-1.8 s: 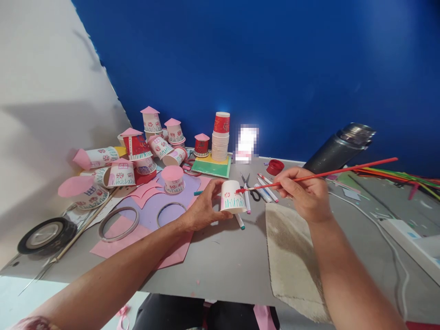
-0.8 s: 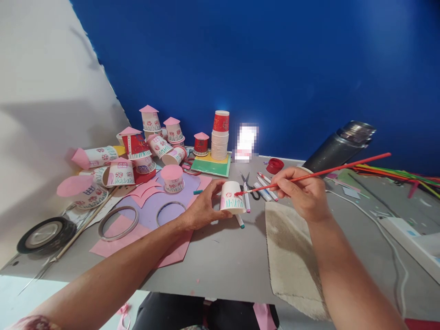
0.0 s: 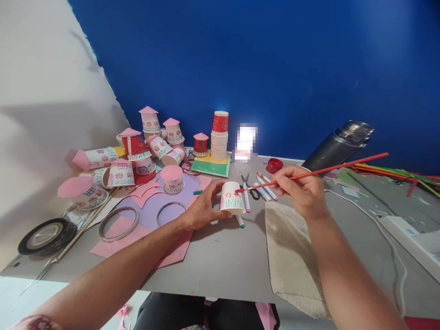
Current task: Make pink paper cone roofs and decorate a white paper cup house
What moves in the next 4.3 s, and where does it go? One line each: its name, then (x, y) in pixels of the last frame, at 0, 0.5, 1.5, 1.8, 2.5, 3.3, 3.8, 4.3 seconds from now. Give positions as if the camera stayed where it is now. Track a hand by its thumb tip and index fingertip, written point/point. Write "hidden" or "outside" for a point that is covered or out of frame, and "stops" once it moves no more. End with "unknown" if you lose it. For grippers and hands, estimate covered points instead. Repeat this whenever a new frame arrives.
long red paintbrush: (312, 173) (312, 173) (314, 172) (313, 172) (310, 173) (271, 208) (298, 202) (321, 183)
right hand: (276, 178)/(274, 182) (278, 176)/(275, 181) (280, 175)/(277, 180) (280, 175)/(276, 180) (277, 178)/(274, 182) (243, 214)/(241, 183) (261, 187)/(251, 179) (272, 186)/(267, 189)

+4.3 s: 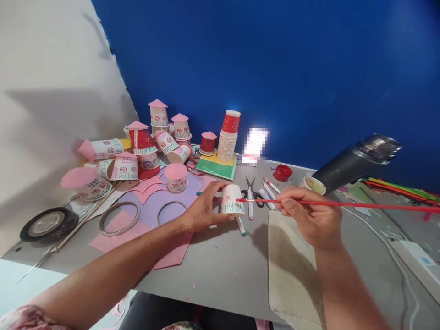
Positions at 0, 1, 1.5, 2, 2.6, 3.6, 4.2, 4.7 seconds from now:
long red paintbrush: (340, 204) (343, 200) (342, 199) (342, 199) (342, 197) (346, 197) stops

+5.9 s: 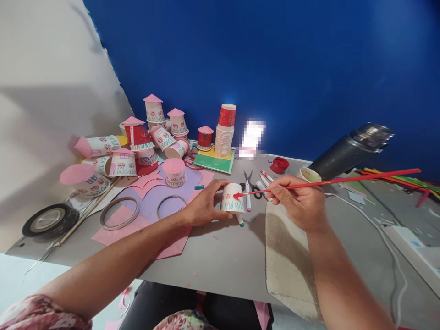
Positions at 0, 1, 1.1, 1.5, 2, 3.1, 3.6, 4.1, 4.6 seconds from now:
long red paintbrush: (327, 182) (332, 182) (330, 182) (334, 180) (285, 207) (333, 188) (331, 186) stops
right hand: (271, 185)/(268, 192) (274, 183)/(270, 189) (274, 183)/(271, 189) (278, 181)/(275, 189) (256, 201)/(256, 177) (290, 179)/(272, 180) (282, 185)/(272, 193) (279, 186)/(269, 193) (276, 188)/(267, 195)

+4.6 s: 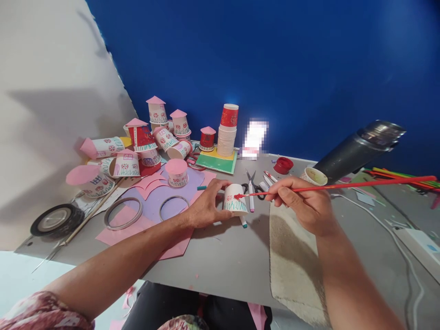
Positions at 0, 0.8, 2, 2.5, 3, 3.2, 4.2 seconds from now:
long red paintbrush: (335, 187) (334, 185) (332, 185) (337, 184) (340, 182) (342, 181) (322, 173)
right hand: (280, 188)/(270, 195) (282, 186)/(272, 192) (281, 186)/(271, 194) (284, 184)/(273, 192) (288, 182)/(278, 189) (285, 181)/(281, 185) (277, 182)/(273, 187)

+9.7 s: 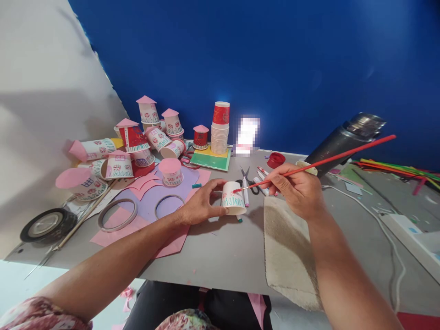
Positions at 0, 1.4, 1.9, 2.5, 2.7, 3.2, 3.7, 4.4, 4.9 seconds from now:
long red paintbrush: (314, 164) (307, 164) (307, 165) (304, 165) (303, 166) (300, 166) (300, 166) (306, 164) (315, 160)

